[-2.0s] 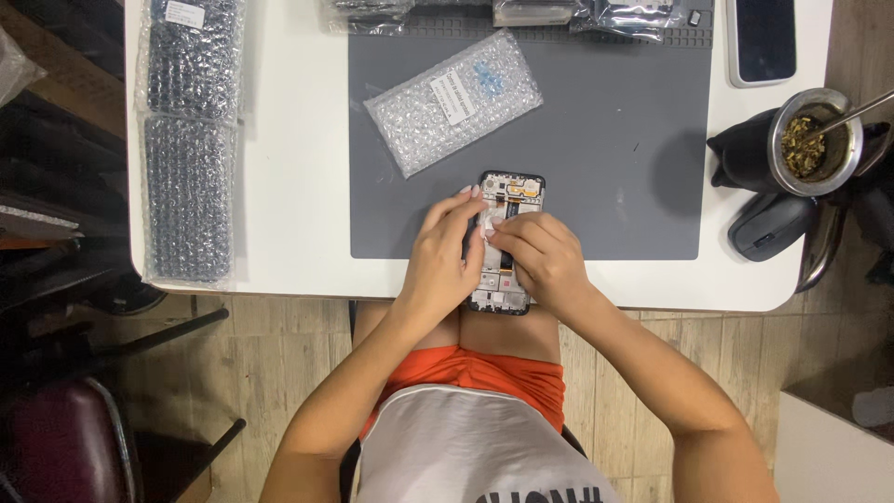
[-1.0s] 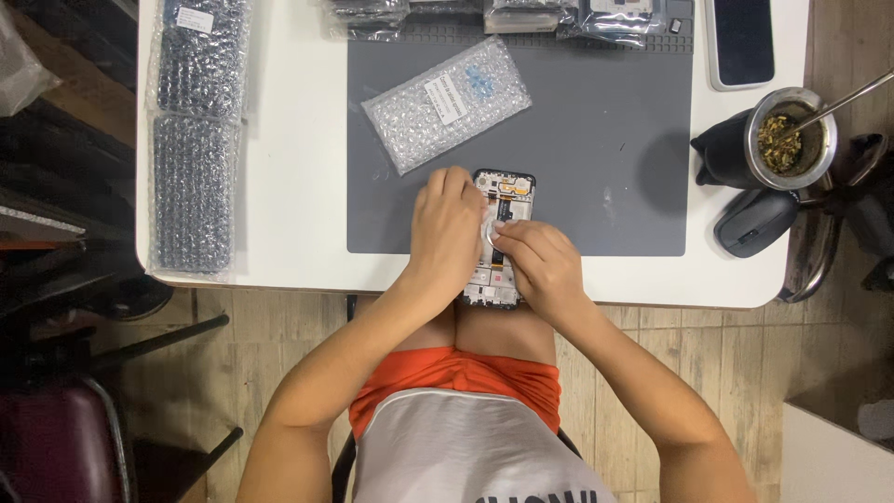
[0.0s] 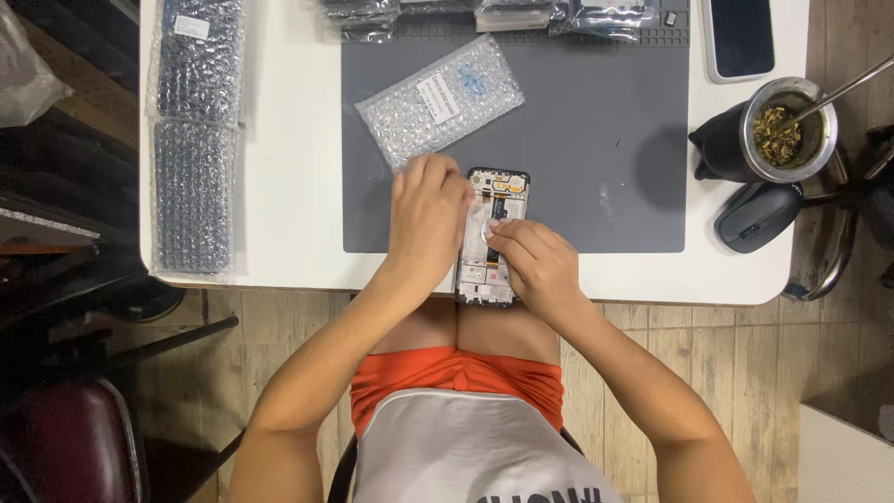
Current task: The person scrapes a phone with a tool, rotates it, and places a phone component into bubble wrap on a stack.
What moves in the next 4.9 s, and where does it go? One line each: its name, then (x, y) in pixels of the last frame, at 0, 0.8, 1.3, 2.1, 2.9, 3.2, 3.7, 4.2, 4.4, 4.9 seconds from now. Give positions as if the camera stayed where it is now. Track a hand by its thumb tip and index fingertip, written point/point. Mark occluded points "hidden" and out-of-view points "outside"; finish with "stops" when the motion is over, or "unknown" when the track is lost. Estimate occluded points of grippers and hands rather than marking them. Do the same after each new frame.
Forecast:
thin metal pry pick: (486, 231) (488, 230) (486, 229) (468, 225) (466, 221) (464, 217) (468, 220) (475, 225) stops
left hand: (463, 198)/(463, 198) (466, 214)/(479, 189) (460, 215)/(472, 197) (460, 275)/(482, 168) (466, 276)/(477, 171) (467, 278)/(478, 174) (468, 274)/(478, 177) (473, 245)/(478, 189) (474, 244)/(479, 192) (473, 242)/(479, 200)
right hand: (500, 245)/(490, 243) (502, 247)/(489, 243) (502, 244)/(490, 241) (481, 238)/(469, 237) (482, 229)/(467, 232) (477, 231)/(468, 230) (480, 233)/(470, 234) (489, 243)/(475, 235) stops

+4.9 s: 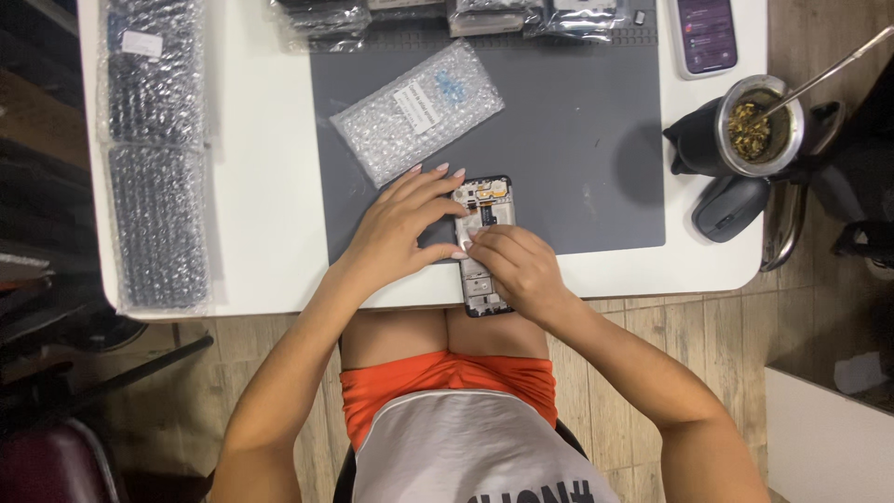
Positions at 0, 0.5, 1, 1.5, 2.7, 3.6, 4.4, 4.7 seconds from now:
left hand: (464, 255)/(467, 212) (468, 232)/(462, 221) (463, 229)/(461, 215) (480, 213)/(487, 198) (468, 291)/(469, 193) stops

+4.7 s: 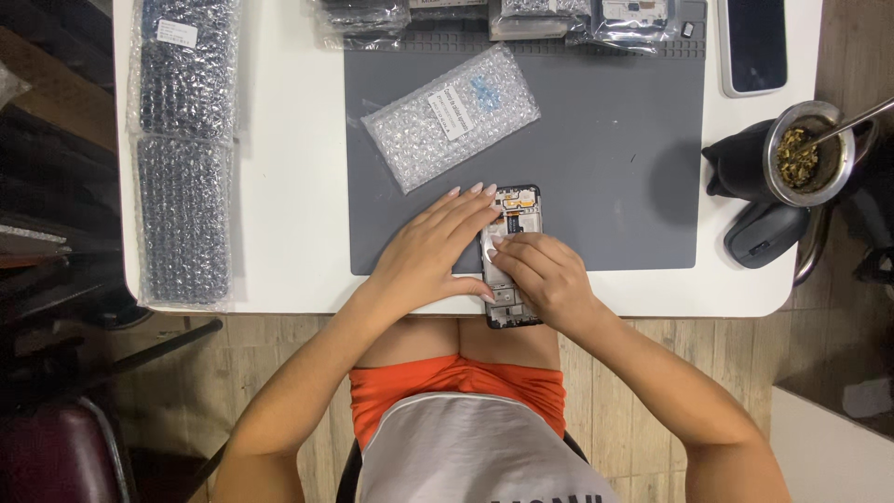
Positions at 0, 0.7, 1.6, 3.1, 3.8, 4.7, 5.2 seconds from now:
thin metal pry pick: (492, 247) (506, 260) hidden hidden hidden (505, 261) (507, 260)
left hand: (497, 305)/(500, 210) (495, 238)/(490, 230) (515, 240)/(521, 222) (511, 230)/(506, 223) (513, 227)/(511, 215) (509, 221)/(507, 211) (508, 218)/(507, 214)
right hand: (502, 263)/(490, 256) (517, 273)/(510, 268) (518, 279)/(509, 271) stops

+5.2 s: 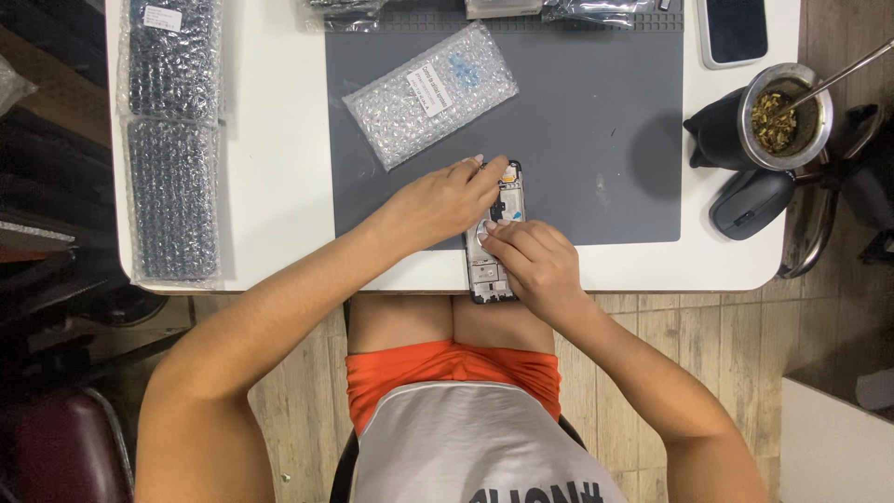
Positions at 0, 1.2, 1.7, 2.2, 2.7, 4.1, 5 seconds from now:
thin metal pry pick: (485, 231) (489, 238) (489, 238) (489, 238) (489, 238) (488, 238) (549, 255)
left hand: (484, 189)/(483, 185) (508, 264)/(491, 263) (531, 302)/(522, 267) (518, 312)/(515, 281) (470, 279)/(463, 272) (479, 246)/(495, 224) (455, 253)/(452, 263)
right hand: (497, 250)/(483, 244) (516, 263)/(499, 264) (522, 281)/(501, 306) (536, 305)/(534, 310) (665, 252)/(675, 261) (632, 247)/(627, 256) (557, 250)/(560, 250)

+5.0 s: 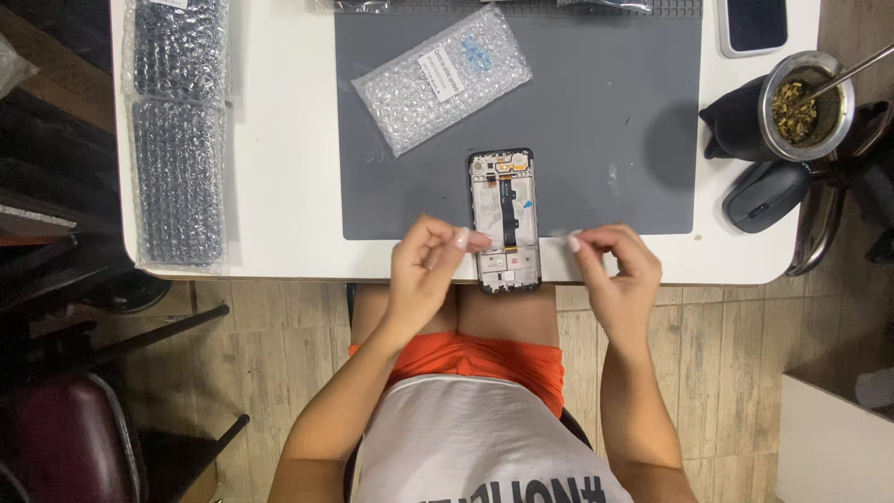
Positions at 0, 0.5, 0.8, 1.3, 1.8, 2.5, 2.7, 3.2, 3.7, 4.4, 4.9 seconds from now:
opened phone frame with exposed internals: (504, 221) (504, 221) (504, 221) (504, 221) (504, 221) (504, 221) (506, 220) (500, 220) (508, 267) (535, 301) (527, 295)
thin metal pry pick: (563, 242) (574, 203) (576, 202) (576, 203) (586, 208) (578, 211) stops
left hand: (468, 238)/(465, 249) (446, 221)/(465, 215) (442, 219)/(451, 231) (426, 210)/(436, 226) (429, 213)/(441, 189) (514, 285)/(494, 257) (525, 298)/(532, 238) (493, 267)/(520, 252) (470, 311)/(475, 293) (474, 387)/(483, 301) (493, 344)/(486, 288)
right hand: (571, 238)/(574, 238) (589, 206)/(591, 208) (590, 207)/(591, 209) (592, 210)/(591, 211) (597, 213)/(605, 214) (592, 209)/(597, 202) (593, 208)/(595, 200) (598, 209)/(597, 199) (583, 265)/(592, 202) (602, 279)/(636, 277) (591, 282)/(618, 278)

